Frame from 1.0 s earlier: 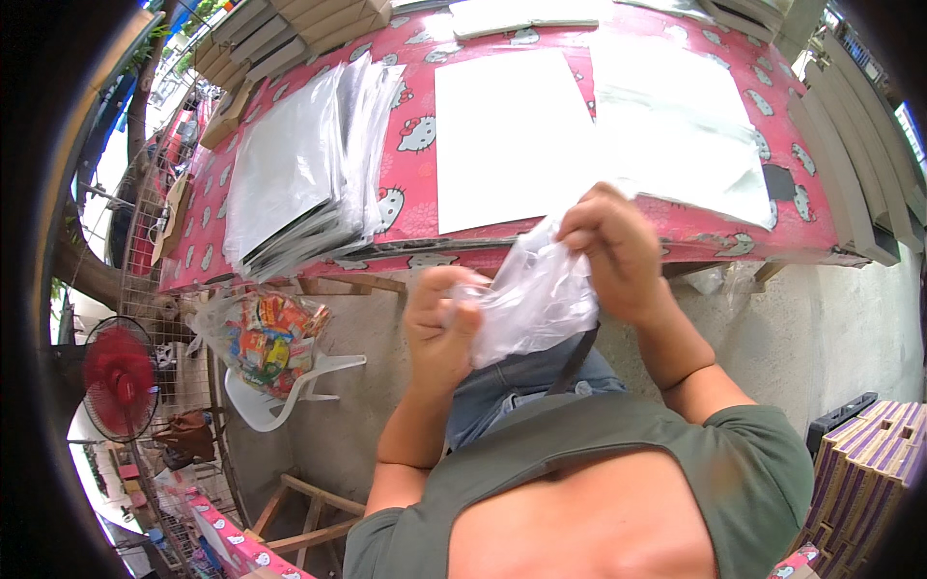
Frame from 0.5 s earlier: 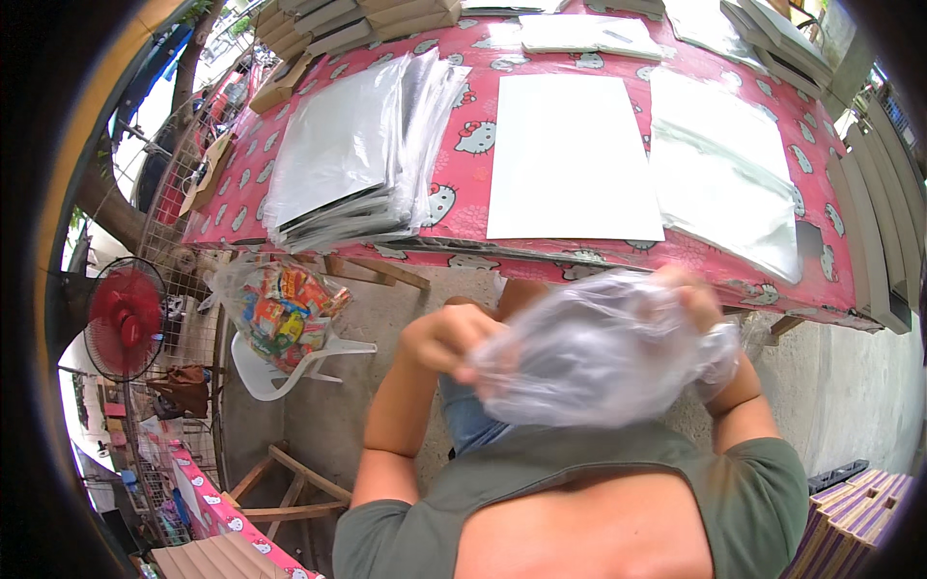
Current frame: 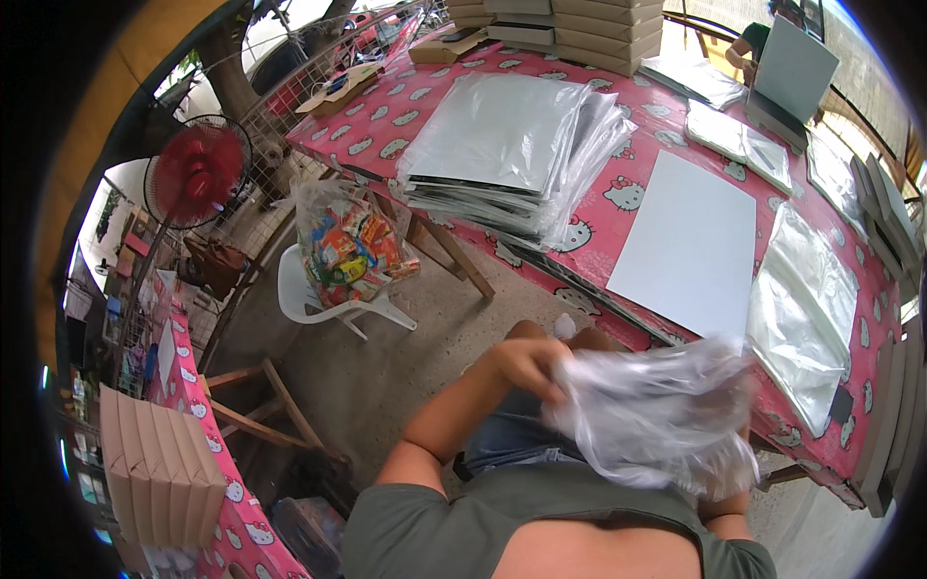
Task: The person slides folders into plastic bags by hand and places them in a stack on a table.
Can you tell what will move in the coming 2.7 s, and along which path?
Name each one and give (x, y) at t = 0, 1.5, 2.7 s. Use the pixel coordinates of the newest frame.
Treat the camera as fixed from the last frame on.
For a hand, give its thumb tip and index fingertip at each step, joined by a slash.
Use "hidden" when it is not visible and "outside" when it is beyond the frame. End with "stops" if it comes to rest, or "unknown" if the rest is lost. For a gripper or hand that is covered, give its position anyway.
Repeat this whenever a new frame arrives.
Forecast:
clear plastic bag: (659, 413) (674, 322) (684, 148)
white and black folder: (691, 243) (691, 243) (678, 219)
left hand: (557, 382)/(588, 380) (613, 289)/(606, 287) (613, 189)/(598, 180)
right hand: (674, 421)/(670, 404) (740, 351)/(745, 351) (751, 216)/(767, 206)

